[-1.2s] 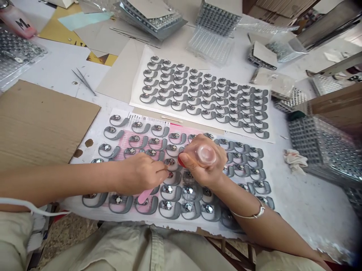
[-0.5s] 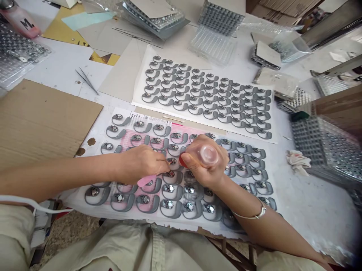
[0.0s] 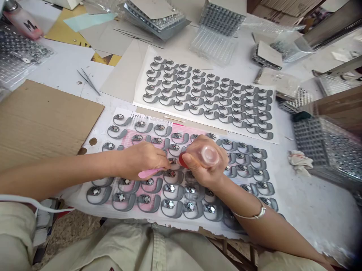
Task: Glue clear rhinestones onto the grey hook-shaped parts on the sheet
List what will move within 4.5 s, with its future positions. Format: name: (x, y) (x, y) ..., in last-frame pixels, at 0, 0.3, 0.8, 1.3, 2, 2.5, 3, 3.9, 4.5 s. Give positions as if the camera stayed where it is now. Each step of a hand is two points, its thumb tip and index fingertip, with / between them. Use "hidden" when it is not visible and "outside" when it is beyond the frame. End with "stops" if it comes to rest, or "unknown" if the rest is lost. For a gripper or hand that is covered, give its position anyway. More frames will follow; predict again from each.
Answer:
red glue squeeze bottle: (201, 157) (200, 157) (200, 157) (201, 157) (249, 119) (233, 116) (199, 145) (209, 127) (202, 130)
pink tweezers: (152, 172) (151, 170) (151, 168) (151, 166) (153, 163) (160, 160) (159, 162) (158, 179) (158, 178)
left hand: (163, 167)/(168, 170) (165, 166)/(170, 171) (163, 166)/(170, 171) (162, 166)/(170, 171) (166, 167)/(173, 170) (170, 152)/(179, 152) (171, 156)/(179, 155) (169, 160)/(173, 161) (170, 158)/(173, 158)
right hand: (182, 153)/(187, 157) (183, 153)/(188, 157) (183, 154)/(187, 157) (182, 154)/(186, 157) (265, 94)/(254, 114) (243, 95)/(239, 115) (192, 135)/(195, 150) (208, 115)/(204, 130) (196, 121)/(195, 132)

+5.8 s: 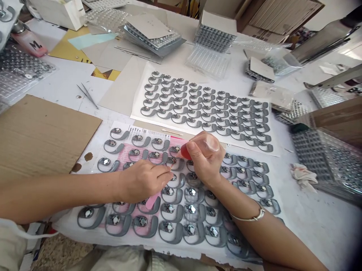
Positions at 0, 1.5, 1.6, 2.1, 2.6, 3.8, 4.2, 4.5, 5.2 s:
red glue squeeze bottle: (200, 148) (201, 149) (201, 149) (203, 150) (202, 154) (202, 157) (202, 157) (202, 158) (201, 160)
pink tweezers: (153, 198) (153, 198) (153, 199) (152, 196) (152, 195) (154, 176) (154, 172) (154, 167) (154, 159)
left hand: (167, 176)/(169, 176) (166, 177)/(169, 177) (165, 177)/(169, 177) (166, 177)/(170, 175) (163, 176)/(172, 174) (167, 169)/(173, 169) (166, 167)/(173, 168) (168, 165)/(173, 167) (167, 162)/(173, 164)
right hand: (188, 141)/(190, 149) (189, 142)/(190, 150) (190, 142)/(191, 150) (189, 143)/(192, 151) (186, 148)/(191, 155) (186, 151)/(191, 158) (186, 151)/(191, 158) (186, 152)/(190, 157) (186, 155)/(188, 158)

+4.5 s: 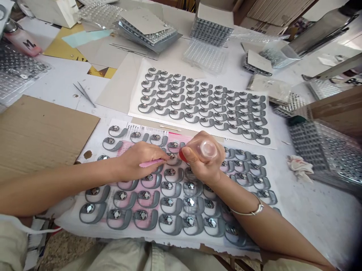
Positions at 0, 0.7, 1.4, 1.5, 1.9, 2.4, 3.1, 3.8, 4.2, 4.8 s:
red glue squeeze bottle: (199, 151) (197, 154) (196, 153) (197, 153) (209, 140) (225, 127) (197, 147) (194, 146) stops
pink tweezers: (152, 163) (152, 154) (153, 153) (153, 153) (154, 153) (152, 163) (158, 148) (158, 148) (158, 141) (158, 141)
left hand: (166, 160)/(171, 162) (165, 157)/(171, 159) (165, 156)/(171, 158) (165, 157)/(171, 159) (165, 158)/(170, 158) (167, 161)/(174, 162) (169, 147)/(176, 147) (171, 148)/(177, 148) (168, 143)/(172, 142) (168, 144)/(173, 144)
right hand: (183, 146)/(188, 151) (183, 149)/(185, 152) (182, 148)/(185, 152) (181, 148)/(184, 152) (210, 128)/(207, 138) (236, 106)/(228, 122) (193, 134)/(196, 147) (190, 132)/(194, 145) stops

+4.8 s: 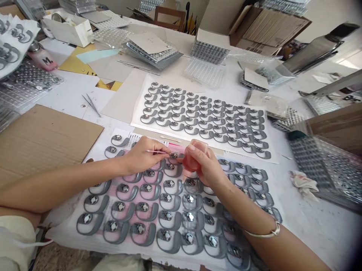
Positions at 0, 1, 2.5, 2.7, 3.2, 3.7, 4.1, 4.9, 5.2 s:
red glue squeeze bottle: (192, 159) (192, 159) (196, 140) (194, 141) (193, 143) (194, 143) (195, 143) stops
pink tweezers: (158, 151) (156, 149) (150, 189) (150, 189) (150, 190) (149, 189) (150, 188) (154, 189) (155, 189)
left hand: (168, 155)/(172, 155) (168, 154)/(171, 153) (165, 168)/(169, 168) stops
right hand: (187, 145)/(192, 157) (187, 145)/(191, 156) (189, 132)/(190, 142) (186, 133)/(188, 144) (185, 135)/(186, 144) (186, 136)/(188, 144) stops

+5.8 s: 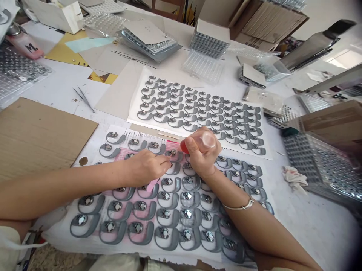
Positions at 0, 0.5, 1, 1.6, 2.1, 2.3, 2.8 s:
pink tweezers: (153, 184) (153, 181) (152, 181) (154, 167) (153, 159) stops
right hand: (187, 137)/(188, 144) (185, 140)/(188, 147) (184, 142)/(188, 148) stops

